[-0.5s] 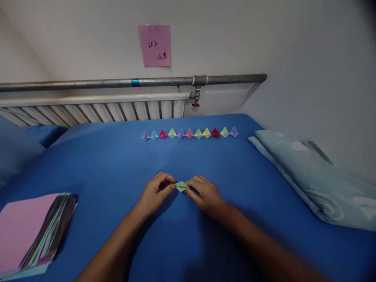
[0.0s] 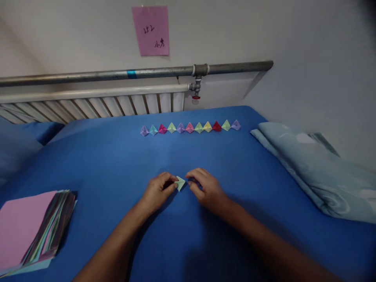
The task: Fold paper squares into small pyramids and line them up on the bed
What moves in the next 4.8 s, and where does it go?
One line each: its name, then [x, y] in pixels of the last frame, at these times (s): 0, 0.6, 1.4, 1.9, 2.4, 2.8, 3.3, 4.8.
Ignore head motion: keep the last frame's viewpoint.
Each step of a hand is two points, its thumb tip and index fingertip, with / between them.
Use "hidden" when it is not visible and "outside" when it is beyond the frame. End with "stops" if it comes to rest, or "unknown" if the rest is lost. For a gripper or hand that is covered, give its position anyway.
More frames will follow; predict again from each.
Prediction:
light green folded paper pyramid: [180, 183] [183, 186] [183, 186] [184, 187] [184, 189] [183, 192] [179, 191] [178, 186]
left hand: [176, 183]/[178, 183] [182, 185]/[182, 184] [176, 181]/[179, 183] [172, 183]/[182, 186] [180, 187]/[179, 188] [177, 189]/[181, 187] [175, 187]/[180, 179] [171, 182]/[175, 176]
right hand: [191, 182]/[184, 181] [186, 185]/[183, 184] [191, 183]/[189, 187] [195, 185]/[194, 189] [193, 188]/[194, 191] [183, 187]/[182, 190] [181, 188]/[181, 190] [188, 180]/[184, 180]

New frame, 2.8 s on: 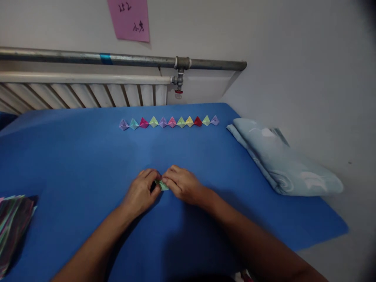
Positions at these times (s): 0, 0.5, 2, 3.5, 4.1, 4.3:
left hand: [158, 183]/[162, 181] [157, 181]/[162, 173] [153, 176]/[157, 170] [157, 186]/[159, 187] [156, 183]/[158, 185] [158, 182]/[157, 186]
right hand: [164, 180]/[164, 184] [162, 181]/[162, 184] [170, 174]/[166, 174] [164, 188]/[162, 185] [166, 185]/[166, 188] [165, 184]/[165, 188]

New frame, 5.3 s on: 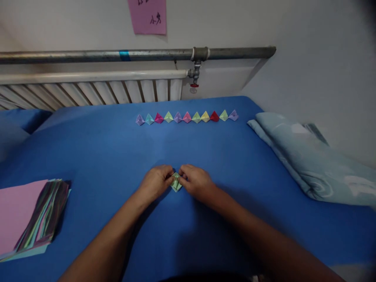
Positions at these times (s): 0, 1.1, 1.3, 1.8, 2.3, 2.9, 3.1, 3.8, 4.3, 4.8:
left hand: [172, 177]/[171, 180] [170, 177]/[173, 175] [172, 178]/[172, 178] [170, 176]/[171, 176] [173, 190]/[175, 187] [176, 189]/[174, 191] [170, 186]/[172, 185] [175, 175]/[173, 177] stops
right hand: [180, 177]/[180, 179] [182, 179]/[181, 176] [183, 179]/[181, 176] [183, 178]/[182, 174] [186, 191]/[180, 187] [182, 188]/[183, 192] [188, 188]/[182, 188] [182, 177]/[180, 180] stops

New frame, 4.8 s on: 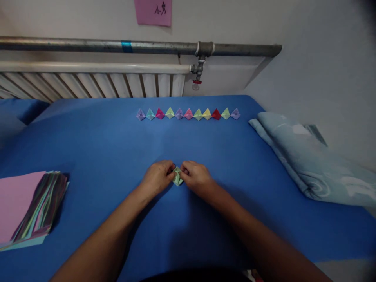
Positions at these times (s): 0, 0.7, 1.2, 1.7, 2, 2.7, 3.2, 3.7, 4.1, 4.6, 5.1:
light green folded paper pyramid: [177, 176] [178, 177] [178, 177] [179, 177] [180, 176] [123, 115] [130, 114] stops
left hand: [174, 172]/[173, 174] [166, 170]/[167, 172] [168, 171]/[168, 173] [172, 186]/[173, 186] [179, 187]/[177, 187] [125, 121]/[125, 123] [129, 118]/[130, 119] stops
right hand: [181, 171]/[182, 174] [190, 168]/[191, 170] [189, 168]/[191, 171] [190, 163]/[191, 165] [190, 163]/[191, 165] [189, 161]/[191, 166] [189, 161]/[190, 168] [187, 162]/[188, 169] stops

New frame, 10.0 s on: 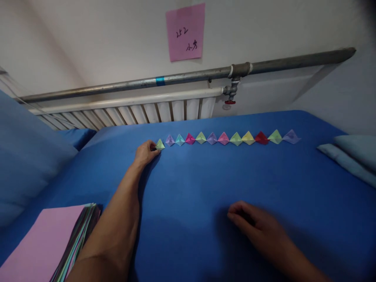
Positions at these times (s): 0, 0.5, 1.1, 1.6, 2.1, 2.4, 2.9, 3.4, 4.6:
left hand: [158, 151]/[156, 148] [160, 146]/[159, 145] [161, 145]/[160, 144] [147, 147]/[150, 143] [153, 156]/[154, 154] [161, 180]/[162, 173] [197, 190]/[194, 186] [196, 188]/[199, 188] [202, 194]/[206, 194]
right hand: [230, 212]/[232, 222] [230, 212]/[231, 221] [229, 212]/[230, 221] [228, 210]/[229, 218] [229, 211]/[228, 217] [228, 219]/[228, 225] [229, 207]/[228, 212] [220, 198]/[221, 202] [218, 200]/[219, 204]

